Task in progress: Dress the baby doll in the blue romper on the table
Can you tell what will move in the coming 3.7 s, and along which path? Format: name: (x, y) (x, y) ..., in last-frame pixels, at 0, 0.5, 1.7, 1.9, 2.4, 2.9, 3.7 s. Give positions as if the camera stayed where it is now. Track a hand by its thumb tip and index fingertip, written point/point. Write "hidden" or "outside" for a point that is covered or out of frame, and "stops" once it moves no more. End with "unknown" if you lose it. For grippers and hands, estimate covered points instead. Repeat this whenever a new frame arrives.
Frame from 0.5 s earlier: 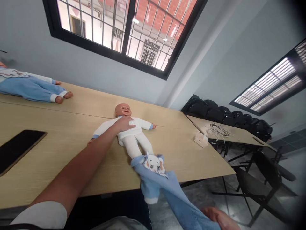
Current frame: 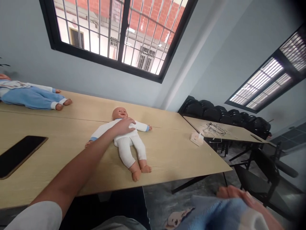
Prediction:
left hand: (137, 129)/(137, 125) (158, 193)/(161, 164) (124, 145)/(128, 142) (132, 132)/(135, 124) (132, 137)/(129, 135) (127, 141)/(124, 139) (127, 132)/(127, 138)

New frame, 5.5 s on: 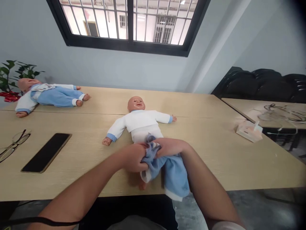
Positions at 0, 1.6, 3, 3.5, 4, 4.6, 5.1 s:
baby doll in white top: (142, 128) (137, 120) (135, 125) (134, 126) (134, 127) (137, 127) (137, 127)
blue romper: (165, 167) (150, 178) (133, 176) (127, 172) (133, 140) (135, 149) (133, 148)
right hand: (153, 158)/(148, 154) (128, 124)/(126, 129) unknown

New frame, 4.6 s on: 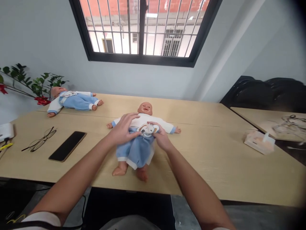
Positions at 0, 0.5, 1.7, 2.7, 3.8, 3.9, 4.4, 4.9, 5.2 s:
blue romper: (139, 147) (137, 147) (141, 144) (142, 147) (143, 140) (145, 140) (146, 158) (149, 141) (150, 142)
left hand: (140, 134)/(139, 119) (141, 128)/(141, 125) (141, 147)/(147, 137) (145, 152)/(145, 146) (143, 131)/(144, 129) (143, 138)/(146, 135) (146, 156)/(147, 156) (142, 134)/(142, 128) (145, 136)/(142, 141)
right hand: (150, 132)/(148, 121) (146, 135)/(146, 136) (148, 135)/(146, 135) (147, 143)/(148, 145) (150, 146)/(145, 139) (153, 140)/(149, 136) (157, 130)/(154, 123) (150, 129)/(155, 121) (151, 127)/(155, 121)

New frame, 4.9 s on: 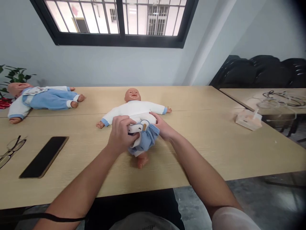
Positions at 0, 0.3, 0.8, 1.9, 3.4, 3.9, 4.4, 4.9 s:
baby doll in white top: (136, 118) (138, 118) (139, 118) (139, 118) (141, 117) (143, 115) (140, 116) (138, 116)
blue romper: (144, 137) (146, 138) (148, 140) (147, 137) (152, 132) (145, 123) (146, 125) (147, 125)
left hand: (136, 129)/(135, 123) (139, 132)/(136, 138) (140, 139)/(146, 136) (138, 135)/(141, 131) (146, 136)/(144, 125) (152, 149)/(156, 141) (148, 137)/(151, 132) unknown
right hand: (145, 123)/(149, 112) (146, 119)/(148, 112) (146, 119)/(147, 113) (147, 118)/(150, 113) (159, 110)/(147, 119) (157, 115)/(159, 114) (155, 132)/(153, 117) (147, 149)/(148, 135)

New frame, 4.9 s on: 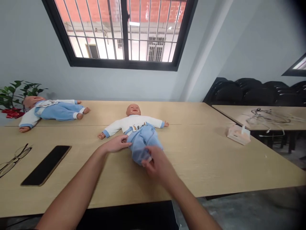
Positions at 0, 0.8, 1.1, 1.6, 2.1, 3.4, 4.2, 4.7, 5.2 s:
baby doll in white top: (137, 128) (136, 132) (140, 136) (142, 137) (139, 138) (135, 139) (142, 142) stops
blue romper: (144, 137) (145, 138) (147, 142) (146, 147) hidden hidden (144, 152) (142, 149) (141, 151)
right hand: (144, 159)/(144, 146) (170, 158)/(171, 154) (176, 184)/(177, 177) (133, 201)/(131, 191) unknown

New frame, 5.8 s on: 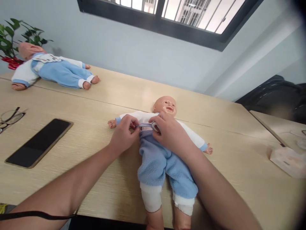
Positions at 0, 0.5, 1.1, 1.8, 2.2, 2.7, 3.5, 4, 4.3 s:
baby doll in white top: (162, 142) (162, 142) (162, 139) (170, 147) (163, 152) (160, 149) (160, 147) (166, 145) (168, 148)
blue romper: (164, 160) (163, 159) (162, 157) (165, 164) (161, 167) (159, 162) (160, 163) (165, 159) hidden
left hand: (137, 126)/(137, 125) (135, 129)/(134, 128) (137, 131)/(137, 131) (137, 129)/(136, 132) (135, 125)/(134, 128) (133, 123)/(133, 125) (142, 134)/(145, 127) (124, 129)/(133, 123) (124, 124)/(132, 122)
right hand: (157, 129)/(151, 124) (152, 133)/(153, 131) (132, 121)/(126, 119) (165, 122)/(151, 121) (151, 133)/(148, 128) (136, 121)/(141, 127) (138, 113)/(147, 117) (160, 108)/(165, 115) unknown

